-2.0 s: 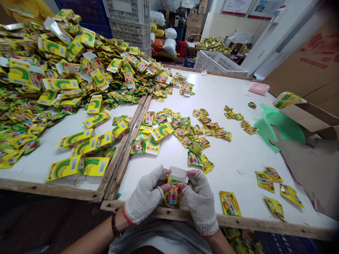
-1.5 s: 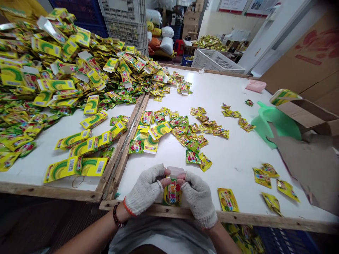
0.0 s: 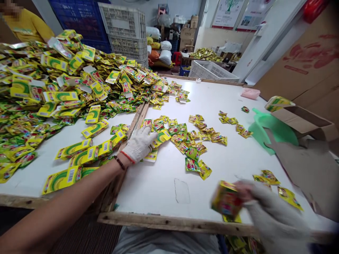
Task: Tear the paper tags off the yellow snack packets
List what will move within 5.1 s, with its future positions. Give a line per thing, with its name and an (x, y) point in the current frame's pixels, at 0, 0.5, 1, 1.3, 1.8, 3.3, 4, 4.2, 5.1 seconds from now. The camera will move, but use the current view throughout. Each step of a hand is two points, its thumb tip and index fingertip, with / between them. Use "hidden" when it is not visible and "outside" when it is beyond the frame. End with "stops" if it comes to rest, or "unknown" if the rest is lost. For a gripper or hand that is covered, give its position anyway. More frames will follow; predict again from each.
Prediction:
yellow snack box: (160, 138) (175, 189) (167, 199) (168, 200) (167, 202) hidden hidden hidden hidden
yellow snack box: (151, 155) (151, 155) (151, 155) (151, 155) (151, 155) (151, 151) (165, 191) (167, 198) (167, 202)
left hand: (149, 144)/(157, 139) (168, 171)/(168, 177) (162, 189)/(163, 177) (163, 191)/(164, 184) (166, 189)/(168, 188) (150, 164)/(155, 157) (162, 185)/(160, 177) (164, 191)/(165, 180) (167, 191)/(169, 190)

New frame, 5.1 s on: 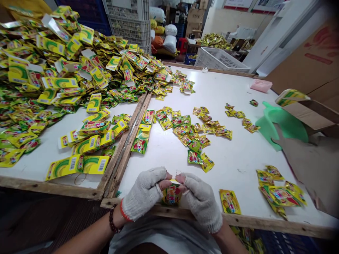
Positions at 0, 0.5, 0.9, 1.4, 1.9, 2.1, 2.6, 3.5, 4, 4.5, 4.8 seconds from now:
yellow snack box: (143, 132) (143, 132) (143, 132) (143, 132) (151, 144) (163, 175) (166, 193) (161, 194) (167, 188) hidden hidden
yellow snack box: (148, 116) (148, 116) (148, 116) (148, 116) (148, 116) (148, 116) (148, 116) (148, 116) (148, 116) (163, 142) (176, 166)
yellow snack box: hidden hidden hidden hidden hidden (158, 183) hidden hidden (157, 153) (154, 153) (154, 153)
green snack packet: (139, 145) (139, 145) (149, 154) (166, 167) (179, 191) stops
left hand: (170, 181)/(172, 180) (168, 196)/(172, 197) (150, 151)/(149, 141) (154, 162)/(163, 151) (143, 147)/(148, 146) (158, 163)/(159, 161) (161, 182)/(162, 178) (160, 181)/(161, 184) (160, 142)/(160, 142) unknown
right hand: (183, 185)/(176, 179) (184, 196)/(173, 189) unknown

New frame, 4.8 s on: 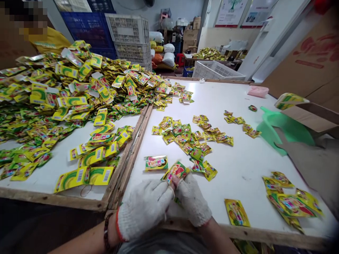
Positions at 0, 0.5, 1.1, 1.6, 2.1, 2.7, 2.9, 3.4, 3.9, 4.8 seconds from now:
yellow snack box: (175, 174) (167, 200) (166, 202) (166, 202) hidden hidden hidden hidden hidden hidden
yellow snack box: (156, 163) (156, 163) (156, 163) (156, 163) (158, 163) (167, 181) (164, 191) (167, 200) (167, 200) (164, 202)
left hand: (165, 191)/(172, 185) (163, 193)/(162, 182) (164, 189)/(165, 187) (163, 198)/(166, 200) (154, 171)/(160, 155) (156, 183)/(152, 165) (159, 187)/(153, 176) (164, 186)/(163, 174) (167, 185)/(167, 182) (164, 196)/(164, 195)
right hand: (174, 175)/(173, 168) (177, 193)/(179, 183) (176, 190)/(172, 187) (177, 195)/(169, 194) unknown

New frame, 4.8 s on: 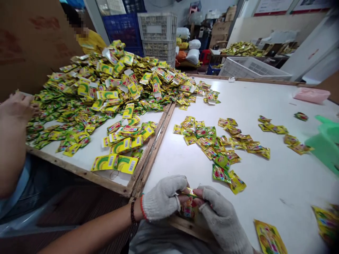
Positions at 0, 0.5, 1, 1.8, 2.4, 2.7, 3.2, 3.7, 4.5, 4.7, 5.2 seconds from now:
yellow snack box: (136, 142) (158, 158) (189, 179) (189, 200) (188, 201) (187, 205) (187, 205) hidden hidden hidden hidden
yellow snack box: (147, 132) (147, 132) (147, 132) (147, 132) (147, 132) (147, 132) (147, 132) (148, 130) (194, 193) (197, 198) (200, 207)
left hand: (188, 197)/(187, 196) (138, 141)/(139, 136) (180, 189)/(175, 175) (184, 195)/(184, 181) (184, 188)/(184, 174) (188, 190)/(188, 190) (187, 203)/(188, 205) (148, 140)/(150, 133) (182, 185)/(174, 171) (184, 188)/(180, 179) (189, 189)/(188, 174)
right hand: (202, 200)/(195, 192) (259, 211)/(238, 209) unknown

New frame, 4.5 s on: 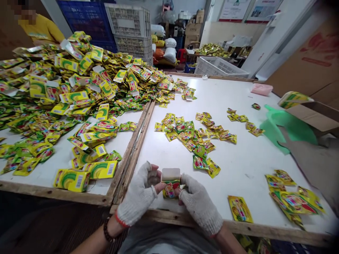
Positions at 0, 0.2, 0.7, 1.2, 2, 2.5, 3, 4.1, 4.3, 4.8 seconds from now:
yellow snack box: (171, 186) (173, 189) (176, 197) (175, 197) hidden hidden hidden hidden hidden hidden
yellow snack box: hidden hidden hidden hidden hidden (121, 145) (168, 193) (164, 197) (163, 199) (166, 196)
left hand: (164, 181)/(156, 168) (166, 183)/(162, 176) (171, 183)/(170, 169) (173, 183)/(172, 185) (124, 152)/(128, 146) (116, 146)/(119, 148) (163, 184)/(159, 174) (164, 182)/(164, 187) (163, 192)/(164, 195) (165, 191)/(165, 180)
right hand: (179, 188)/(173, 179) (180, 187)/(181, 177) (183, 185)/(180, 179) (182, 185)/(177, 182) (236, 185)/(225, 188) (183, 186)/(178, 181) (180, 188)/(181, 180) (173, 182)/(168, 184) (174, 189)/(167, 190) (177, 190)/(175, 180)

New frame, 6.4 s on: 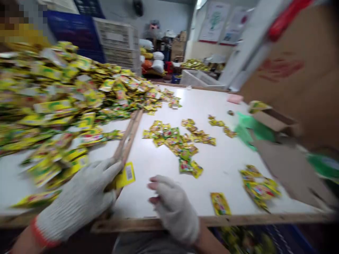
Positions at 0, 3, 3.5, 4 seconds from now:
yellow snack box: (122, 177) hidden hidden (155, 198)

